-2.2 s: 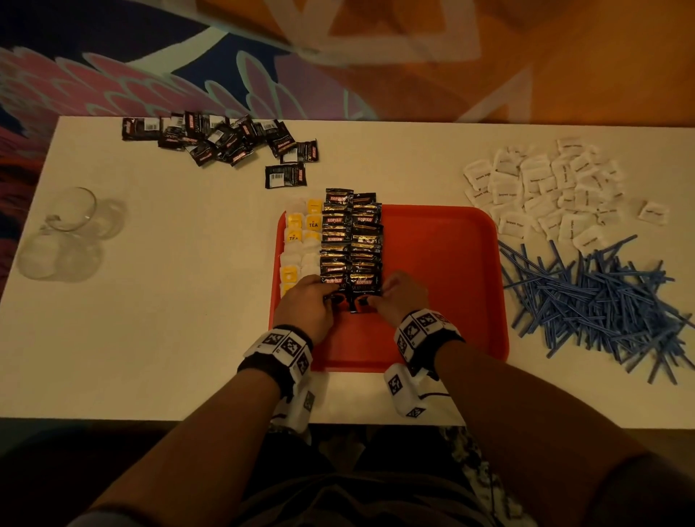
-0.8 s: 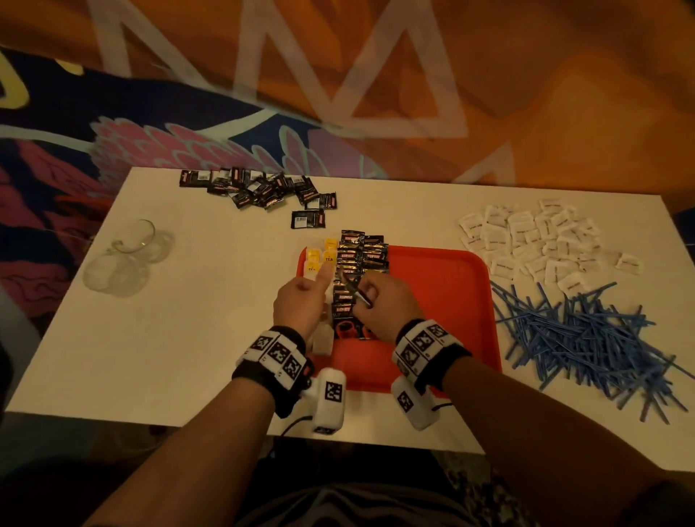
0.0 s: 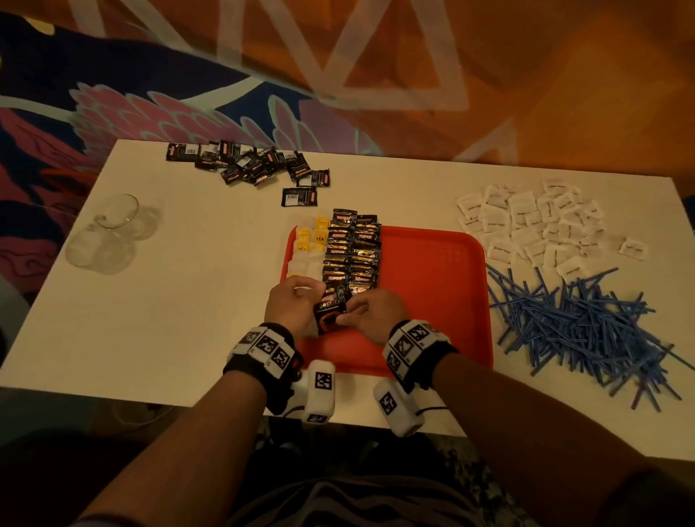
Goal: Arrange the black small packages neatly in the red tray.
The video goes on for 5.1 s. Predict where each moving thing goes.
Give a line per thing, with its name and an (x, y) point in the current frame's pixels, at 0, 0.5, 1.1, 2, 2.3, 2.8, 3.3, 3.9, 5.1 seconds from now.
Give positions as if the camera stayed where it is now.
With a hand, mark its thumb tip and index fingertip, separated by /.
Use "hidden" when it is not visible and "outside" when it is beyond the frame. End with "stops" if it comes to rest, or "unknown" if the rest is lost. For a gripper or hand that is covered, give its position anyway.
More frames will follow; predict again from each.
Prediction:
bunch of black sachets: (276, 168) (276, 168) (276, 168) (276, 168) (276, 168) (274, 168) (236, 218) (222, 242) (208, 257)
left hand: (324, 284)/(322, 286) (279, 312)/(282, 310) (290, 313)/(302, 309) (290, 292)/(296, 292) (287, 259)/(283, 242) (300, 194)/(307, 164) (254, 246)/(267, 222) (210, 254)/(200, 234) (206, 288)/(208, 246)
right hand: (338, 317)/(344, 310) (343, 318)/(347, 317) (345, 317)/(350, 321) (372, 293)/(382, 302) (365, 272)/(372, 279) (325, 260)/(323, 261) (265, 251)/(265, 251) (239, 265)/(245, 239) (218, 269)/(221, 248)

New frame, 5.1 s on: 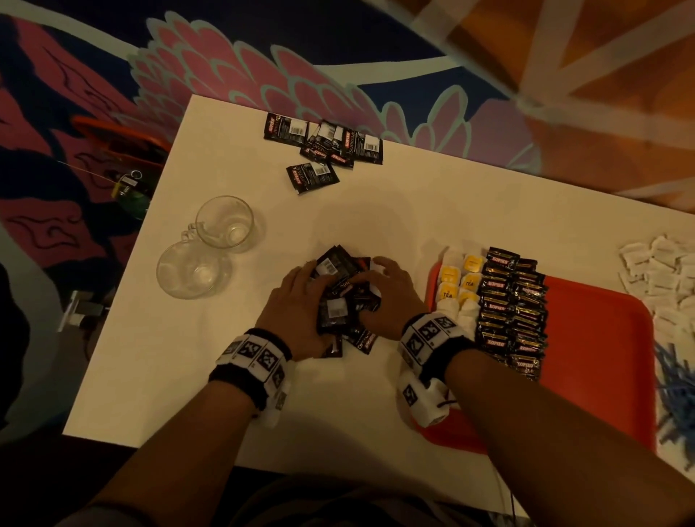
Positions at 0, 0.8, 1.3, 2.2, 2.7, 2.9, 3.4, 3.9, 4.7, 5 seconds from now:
bunch of black sachets: (341, 298) (350, 304) (335, 296) (334, 326) (358, 341) (376, 341) (424, 378) (420, 364) (455, 332) (527, 344)
black coffee sachet: hidden hidden hidden hidden hidden hidden (366, 334) (348, 307) (426, 330) (497, 355)
left hand: (335, 336)/(329, 274) (333, 327)/(343, 287) (339, 335)/(329, 283) (326, 344)/(315, 316) (330, 349)/(332, 343) (339, 344)/(352, 336) (363, 332)/(390, 340) (338, 318)/(340, 309) (429, 325)/(411, 330) (495, 333)/(460, 317)
right hand: (356, 316)/(351, 283) (357, 314)/(373, 285) (338, 308)/(348, 285) (343, 339)/(350, 314) (350, 356)/(357, 331) (376, 349)/(383, 320) (416, 382)/(415, 342) (409, 363)/(414, 337) (450, 331)/(447, 315) (526, 334)/(526, 318)

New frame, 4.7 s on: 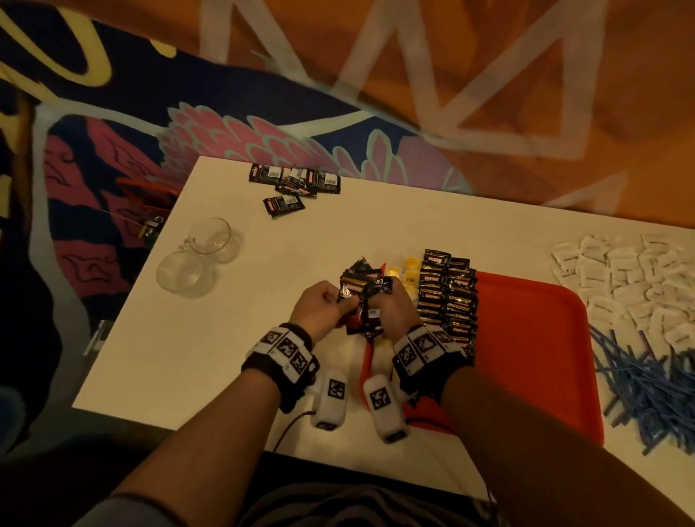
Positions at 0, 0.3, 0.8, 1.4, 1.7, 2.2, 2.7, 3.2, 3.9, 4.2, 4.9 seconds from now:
bunch of black sachets: (366, 296) (395, 284) (463, 289) (532, 385) (584, 407) (601, 384) (601, 367) (587, 375) (595, 371) (602, 366) (604, 365)
black coffee sachet: (352, 302) (390, 305) (440, 336) (550, 405) (610, 419) hidden hidden hidden hidden hidden hidden
left hand: (357, 300)/(340, 302) (385, 286)/(363, 279) (539, 306)/(548, 295) (574, 354)/(589, 339) outside/(647, 363) (665, 344)/(657, 323) (568, 296)/(640, 309) (556, 282)/(661, 321) (571, 309)/(642, 331) (618, 312)/(644, 323) (646, 323)/(640, 324)
right hand: (369, 301)/(368, 289) (403, 282)/(406, 273) (460, 289)/(453, 265) (522, 454)/(480, 331) (549, 446)/(513, 322) (589, 448)/(572, 303) (590, 441)/(583, 321) (587, 459)/(545, 311) (588, 434)/(570, 341) (586, 424)/(587, 293) (577, 415)/(575, 294)

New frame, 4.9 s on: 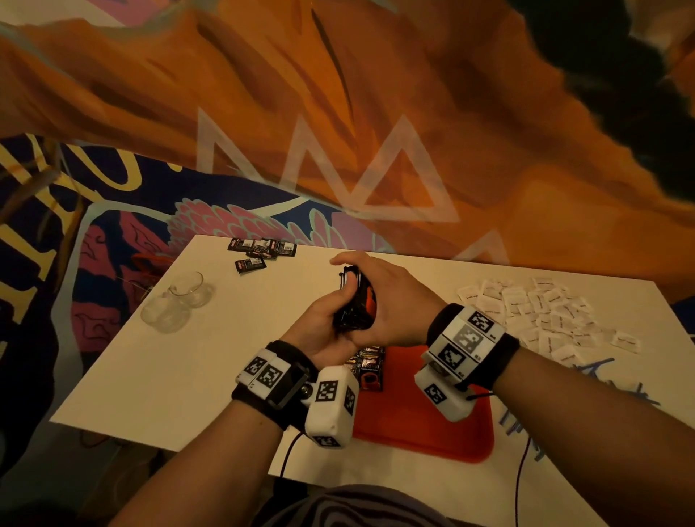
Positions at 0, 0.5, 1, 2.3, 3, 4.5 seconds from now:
bunch of black sachets: (355, 301) (327, 323) (304, 324) (283, 364) (294, 362) (303, 337)
black coffee sachet: hidden hidden (321, 334) (370, 384) (362, 382) (362, 382)
left hand: (358, 269)/(381, 281) (354, 303)/(368, 303) (325, 327)/(333, 316) (296, 354)/(304, 357) (308, 353)/(313, 352) (320, 320)/(329, 315)
right hand: (347, 335)/(332, 261) (325, 366)/(317, 272) (331, 331)/(339, 328) (379, 387)/(383, 383) (369, 366)/(376, 370) (330, 346)/(330, 340)

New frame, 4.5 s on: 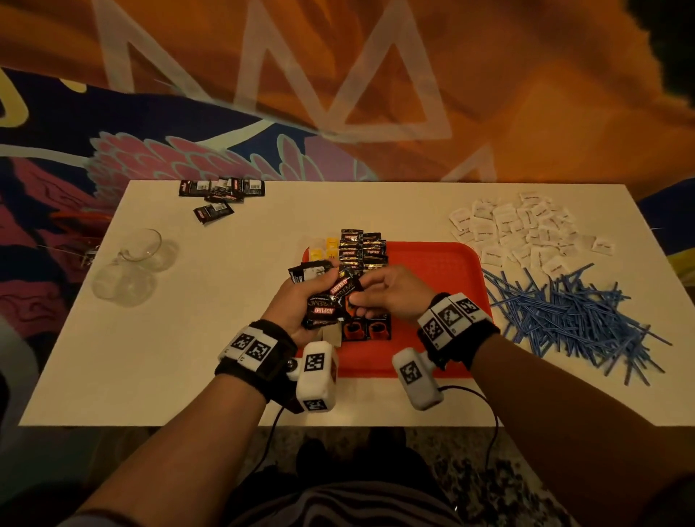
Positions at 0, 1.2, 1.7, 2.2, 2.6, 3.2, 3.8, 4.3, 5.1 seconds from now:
bunch of black sachets: (318, 296) (275, 334) (268, 343) (288, 337) (318, 320) (312, 299) (318, 310) (314, 306) (291, 339)
black coffee sachet: (346, 291) (360, 337) (354, 335) stops
black coffee sachet: hidden hidden hidden hidden (327, 297) (339, 302) (350, 312) (359, 298) (380, 333)
left hand: (336, 274)/(341, 265) (290, 318)/(288, 308) (284, 331)/(283, 318) (298, 330)/(305, 316) (338, 308)/(340, 300) (337, 286)/(336, 274) (342, 292)/(347, 285) (329, 276)/(332, 284) (306, 313)/(309, 318)
right hand: (350, 300)/(350, 294) (367, 337)/(372, 331) (360, 336)/(367, 333) (364, 321)/(370, 323) (341, 314)/(339, 297) (355, 293)/(354, 287) (355, 321)/(355, 309) (369, 310)/(370, 304) (387, 340)/(393, 335)

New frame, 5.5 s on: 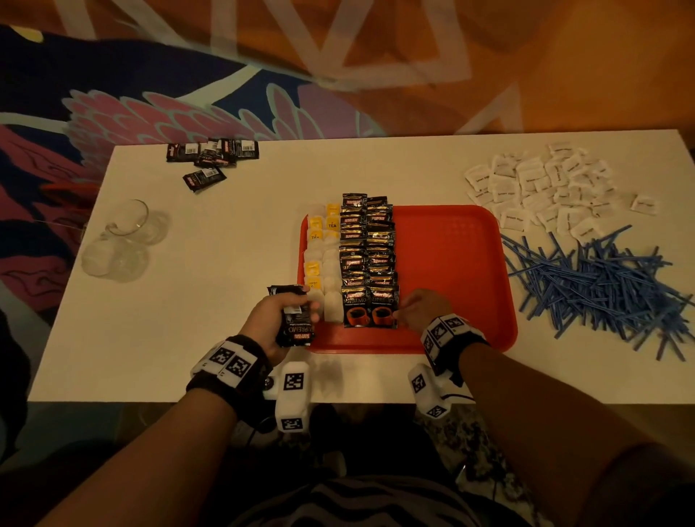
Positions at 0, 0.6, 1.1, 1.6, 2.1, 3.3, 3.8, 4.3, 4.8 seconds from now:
bunch of black sachets: (292, 316) (310, 294) (289, 271) (304, 283) (312, 283) (256, 332) (282, 313) (307, 297) (311, 279)
black coffee sachet: hidden (341, 274) (325, 276) (331, 291) (334, 292) (359, 320) (356, 326) stops
left hand: (305, 299)/(311, 292) (327, 257)/(335, 272) (317, 265)/(311, 238) (326, 262)/(329, 251) (338, 264)/(342, 254) (272, 306)/(271, 308) (291, 299)/(300, 297) (332, 269)/(331, 272) (334, 269)/(335, 262)
right hand: (393, 314)/(401, 308) (341, 289)/(348, 273) (340, 268)/(341, 252) (334, 297)/(328, 297) (342, 299)/(339, 298) (363, 319)/(372, 314) (365, 302)/(374, 299) (335, 286)/(336, 273) (363, 282)/(357, 276)

